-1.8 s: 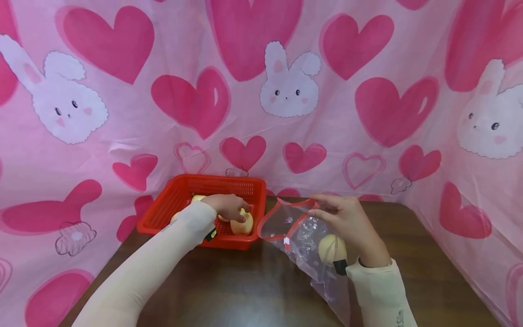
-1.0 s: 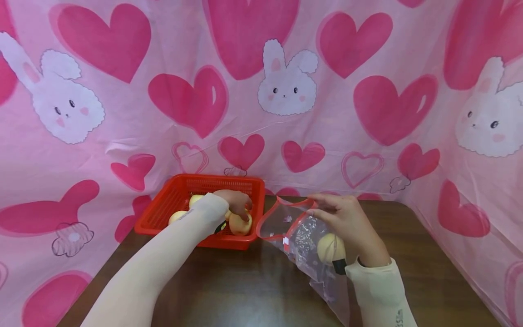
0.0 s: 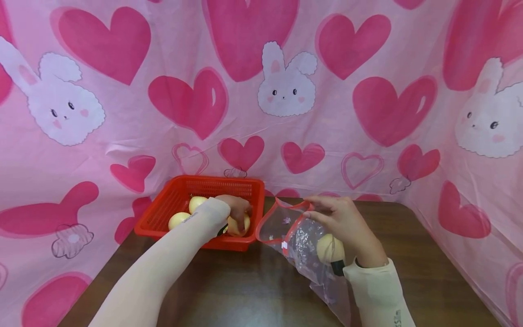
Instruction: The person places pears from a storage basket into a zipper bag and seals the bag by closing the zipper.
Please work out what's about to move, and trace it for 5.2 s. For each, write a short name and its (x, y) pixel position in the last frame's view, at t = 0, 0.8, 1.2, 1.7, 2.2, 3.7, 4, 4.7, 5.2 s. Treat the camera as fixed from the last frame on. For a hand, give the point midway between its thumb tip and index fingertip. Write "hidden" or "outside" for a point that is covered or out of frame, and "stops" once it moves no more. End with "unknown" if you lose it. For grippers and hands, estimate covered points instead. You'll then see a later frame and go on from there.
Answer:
pale yellow pear: (239, 224) (237, 215) (234, 214) (232, 212) (233, 211) (237, 209) (238, 208) (240, 203) (242, 199)
left hand: (248, 226) (246, 218) (244, 217) (242, 215) (241, 213) (243, 211) (244, 209) (246, 204) (246, 200)

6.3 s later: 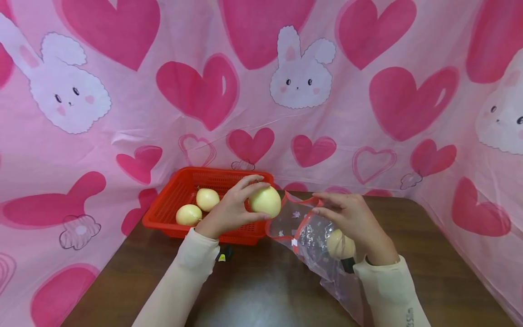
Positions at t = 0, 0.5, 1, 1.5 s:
pale yellow pear: (265, 203) (275, 213) (288, 225) (290, 236)
clear zipper bag with red seal: (318, 246) (320, 248) (323, 250) (327, 254)
left hand: (270, 204) (281, 215) (294, 227) (299, 234)

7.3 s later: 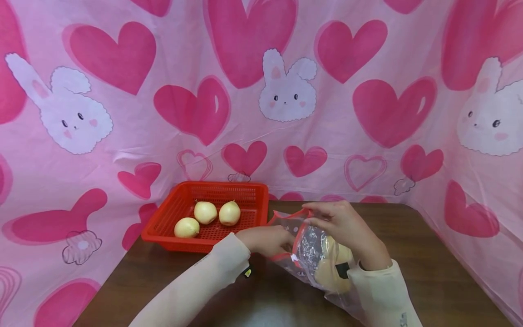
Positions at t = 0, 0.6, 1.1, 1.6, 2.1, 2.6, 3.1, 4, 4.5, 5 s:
left hand: (298, 262) (291, 252) (285, 248) (272, 247) (268, 246) (263, 240) (258, 235) (244, 221) (244, 219) (242, 215)

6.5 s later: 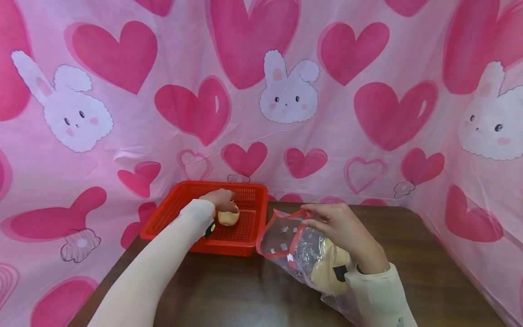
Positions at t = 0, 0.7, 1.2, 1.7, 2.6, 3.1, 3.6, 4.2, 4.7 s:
pale yellow pear with stem: (228, 215) (228, 214) (229, 214) (230, 213) (230, 198) (236, 190) (239, 191) (242, 194) (244, 201)
left hand: (236, 206) (236, 210) (237, 210) (239, 210) (240, 197) (246, 191) (248, 191) (249, 195) (250, 203)

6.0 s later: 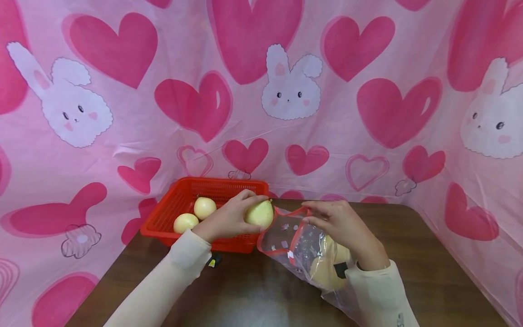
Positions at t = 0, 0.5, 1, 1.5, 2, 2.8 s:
pale yellow pear with stem: (258, 214) (263, 219) (269, 225) (275, 228) (280, 234) (292, 246)
left hand: (266, 217) (270, 222) (277, 230) (282, 234) (288, 237) (295, 255)

